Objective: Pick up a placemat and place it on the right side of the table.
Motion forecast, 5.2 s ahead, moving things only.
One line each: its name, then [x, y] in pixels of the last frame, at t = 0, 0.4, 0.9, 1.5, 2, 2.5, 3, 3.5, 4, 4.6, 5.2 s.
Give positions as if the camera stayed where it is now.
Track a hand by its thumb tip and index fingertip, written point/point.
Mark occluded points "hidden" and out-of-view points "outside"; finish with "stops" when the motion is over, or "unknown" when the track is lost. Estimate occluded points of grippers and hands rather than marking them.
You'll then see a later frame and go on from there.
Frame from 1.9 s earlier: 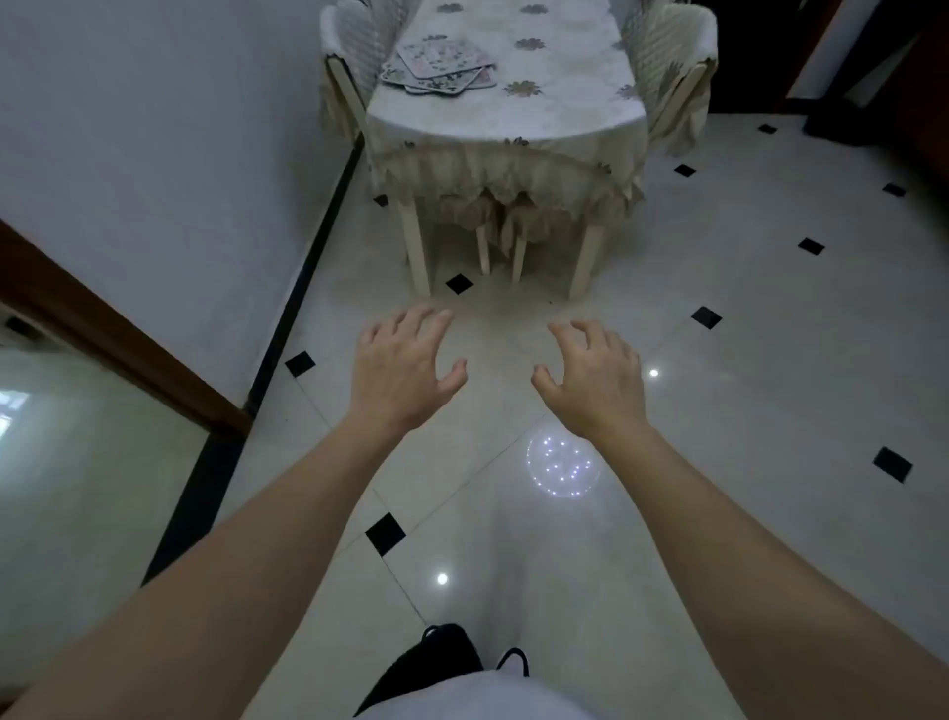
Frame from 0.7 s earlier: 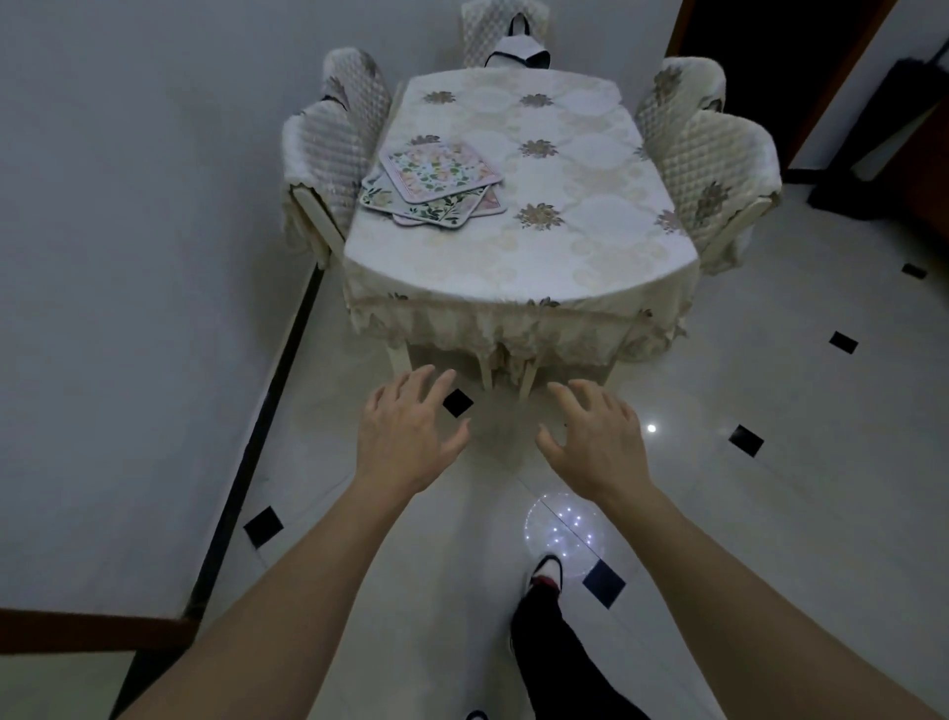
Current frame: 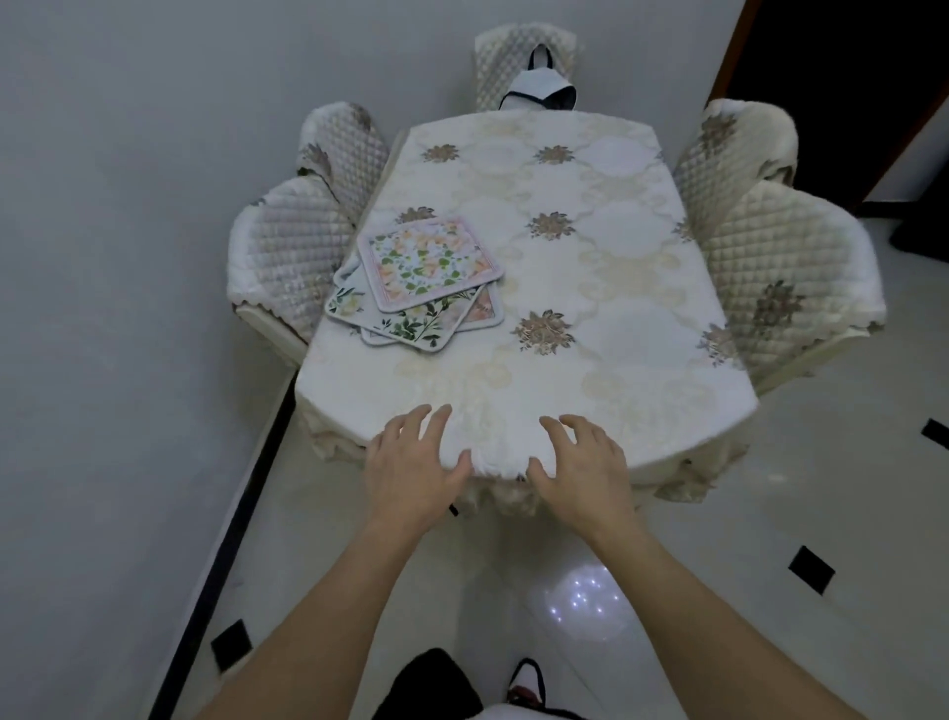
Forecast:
pink-bordered placemat with green leaves and peach flowers: [427, 261] [427, 261] [427, 261] [425, 261] [433, 256] [492, 261] [587, 284] [631, 283] [622, 295] stops
left hand: [464, 456]/[444, 419] [450, 363]/[432, 341] [404, 275]/[382, 268] [379, 259]/[360, 267] [376, 248]/[381, 256] [433, 238]/[435, 249] [530, 247]/[531, 253] [578, 248]/[577, 261] [574, 267]/[569, 283] [567, 279]/[552, 272] [607, 281]/[597, 259]
right hand: [539, 466]/[550, 431] [502, 377]/[511, 352] [469, 281]/[481, 267] [473, 246]/[488, 241] [469, 227]/[479, 236] [544, 235]/[549, 249] [655, 266]/[656, 280] [696, 261]/[697, 273] [686, 268]/[689, 283] [679, 281]/[701, 283] [626, 278]/[639, 260]

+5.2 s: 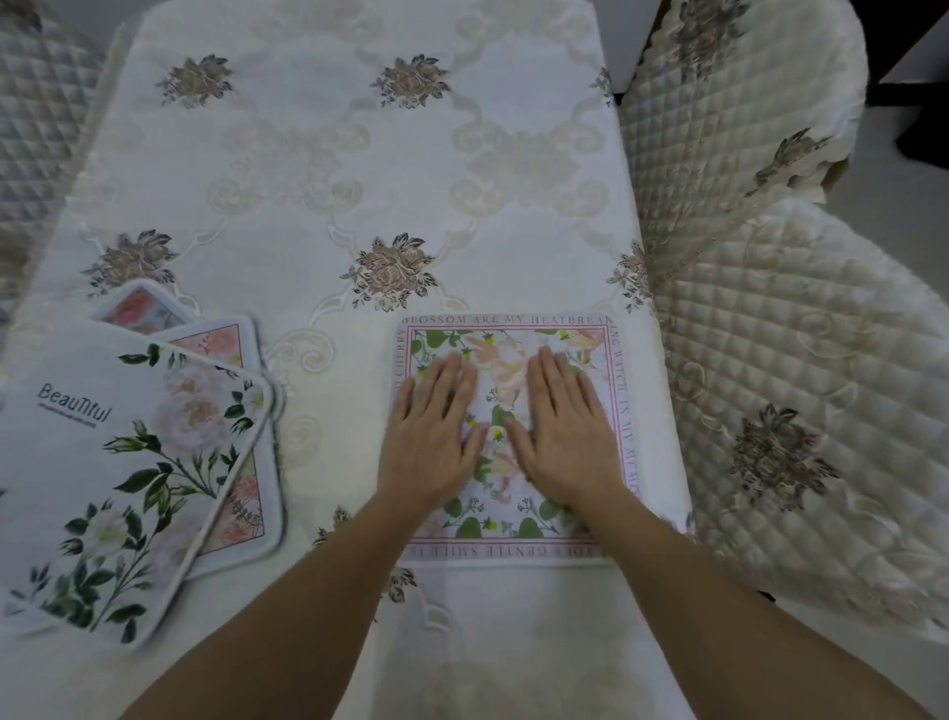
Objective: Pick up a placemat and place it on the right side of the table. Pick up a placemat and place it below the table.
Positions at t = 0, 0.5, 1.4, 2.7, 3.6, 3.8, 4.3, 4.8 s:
white floral placemat printed with Beautiful: [111, 475] [111, 475] [111, 475] [103, 491] [274, 476] [374, 517] outside outside
left hand: [480, 423]/[464, 367] [434, 422]/[409, 369] outside outside [50, 502]/[58, 463] [160, 517]/[158, 470] [611, 700]/[600, 611] outside
right hand: [513, 416]/[541, 363] [577, 422]/[619, 365] [161, 498]/[174, 417] [134, 391]/[157, 378] [379, 380]/[384, 383] [514, 441]/[509, 431] outside outside

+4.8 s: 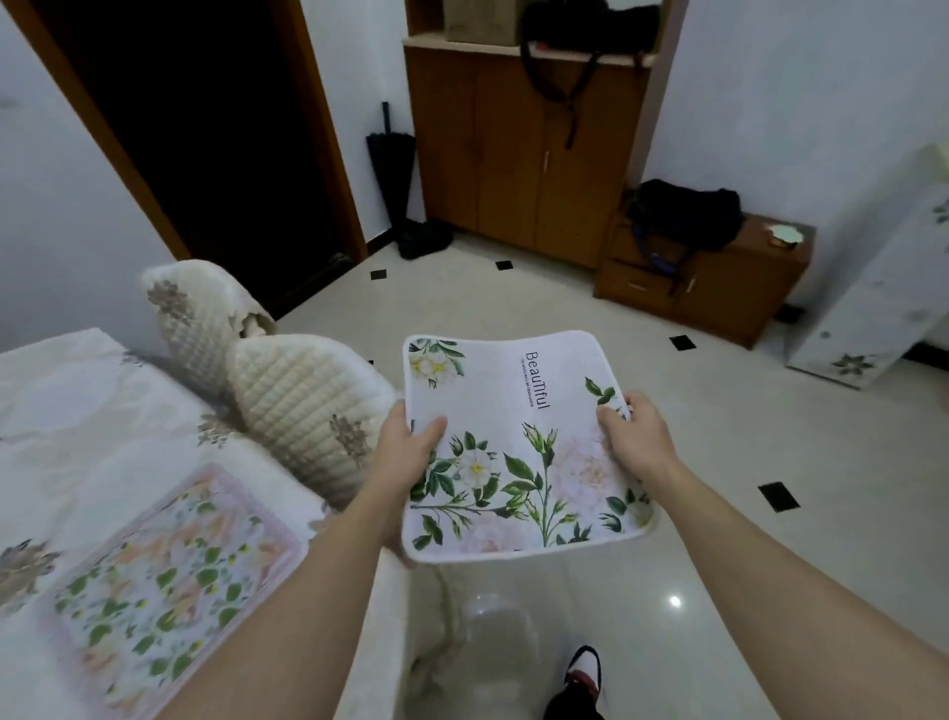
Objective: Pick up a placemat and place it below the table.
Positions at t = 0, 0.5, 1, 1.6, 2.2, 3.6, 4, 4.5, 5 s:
white floral placemat printed with Beautiful: [522, 448] [595, 339] [537, 270] [448, 215] [359, 174] [93, 297] [49, 362] [45, 417] [54, 423]
left hand: [442, 419]/[432, 408] [533, 319]/[521, 316] [487, 261]/[483, 256] [404, 215]/[400, 215] [327, 180]/[319, 182] [92, 320]/[81, 326] [48, 393]/[59, 402] [44, 447]/[56, 450] [62, 454]/[76, 463]
right hand: [604, 408]/[604, 407] [659, 314]/[658, 317] [584, 247]/[585, 249] [477, 191]/[479, 194] [369, 154]/[371, 158] [40, 279]/[45, 284] outside [1, 402]/[8, 403] [20, 402]/[26, 397]

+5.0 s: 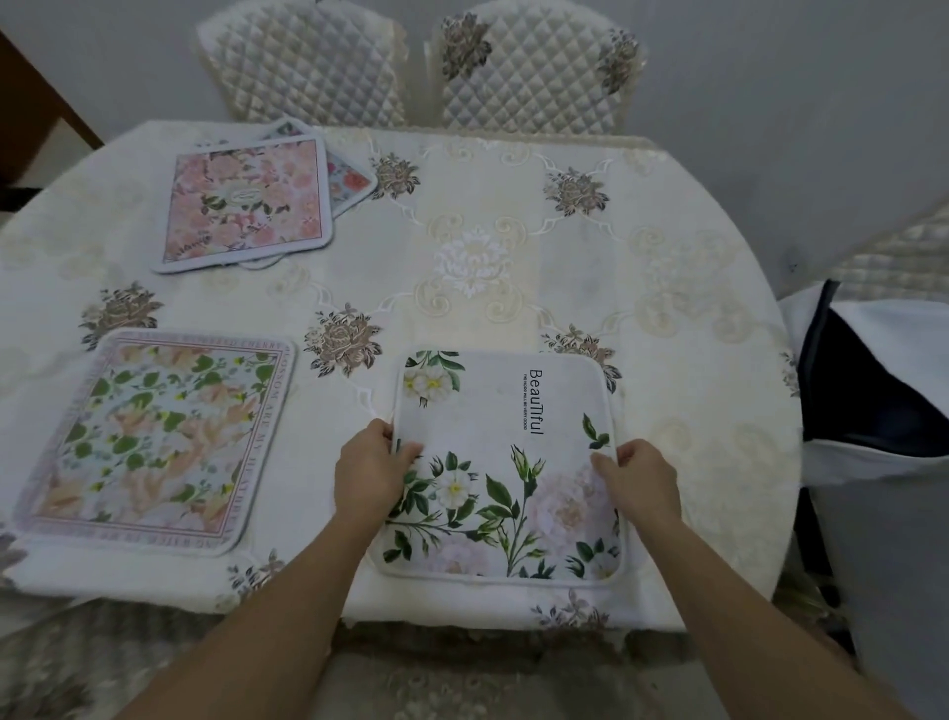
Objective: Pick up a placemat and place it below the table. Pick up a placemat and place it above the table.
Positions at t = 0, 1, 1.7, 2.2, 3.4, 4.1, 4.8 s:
left hand: [420, 444]/[396, 448] [444, 450]/[417, 398] [408, 496]/[393, 443] [355, 608]/[341, 522] outside/[4, 352] [162, 225]/[146, 213] [164, 198]/[154, 205]
right hand: [599, 456]/[614, 466] [563, 454]/[598, 406] [528, 501]/[547, 448] [453, 644]/[486, 557] [96, 409]/[147, 357] [275, 212]/[301, 194] [291, 184]/[309, 183]

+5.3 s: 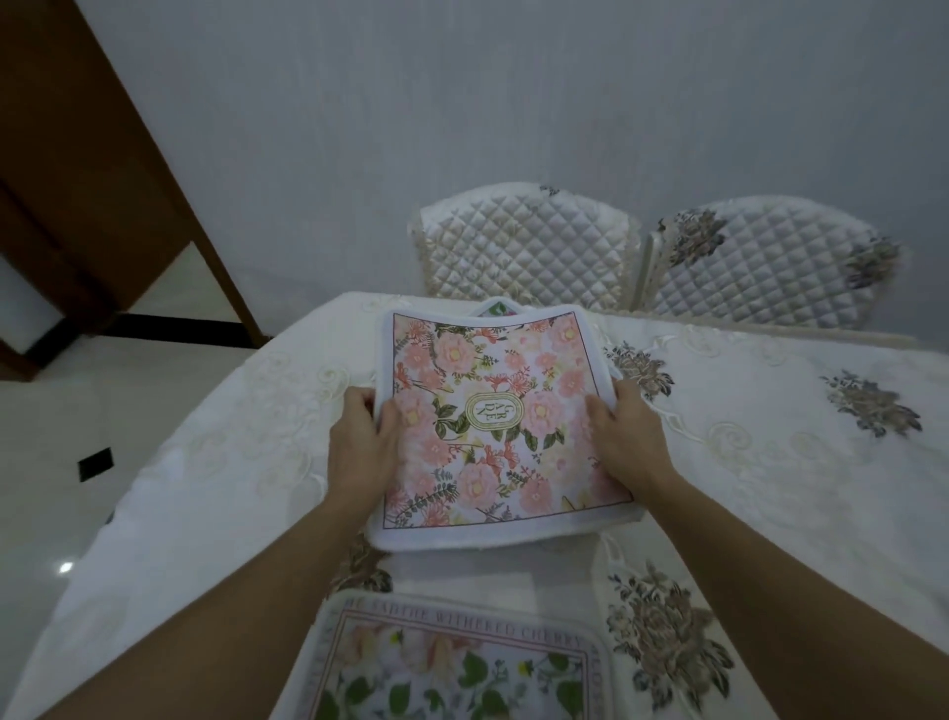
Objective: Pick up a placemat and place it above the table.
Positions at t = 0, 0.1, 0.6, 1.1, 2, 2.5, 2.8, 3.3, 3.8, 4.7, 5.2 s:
pink rose placemat: [495, 417] [503, 427] [712, 665] outside outside outside [887, 470] [818, 427] stops
left hand: [390, 398]/[384, 406] [388, 408]/[383, 414] [509, 605]/[501, 614] unknown
right hand: [594, 395]/[599, 384] [613, 405]/[617, 406] outside unknown

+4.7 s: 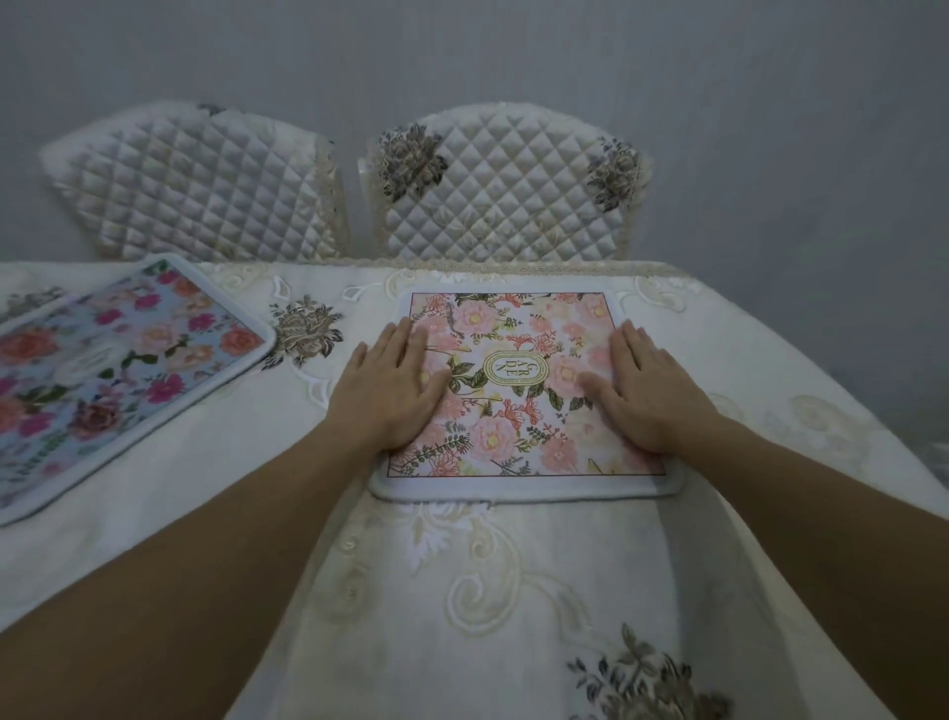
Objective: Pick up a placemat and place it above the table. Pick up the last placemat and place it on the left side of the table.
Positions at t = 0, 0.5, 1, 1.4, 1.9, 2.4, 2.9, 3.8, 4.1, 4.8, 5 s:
light blue placemat with colorful flowers: [92, 368] [92, 368] [92, 368] [92, 368] [92, 368] [92, 368] [92, 368] [92, 368] [85, 370] [98, 378] [74, 384]
left hand: [445, 369]/[421, 323] [462, 482]/[435, 408] unknown
right hand: [586, 375]/[620, 329] [647, 412]/[660, 333] unknown

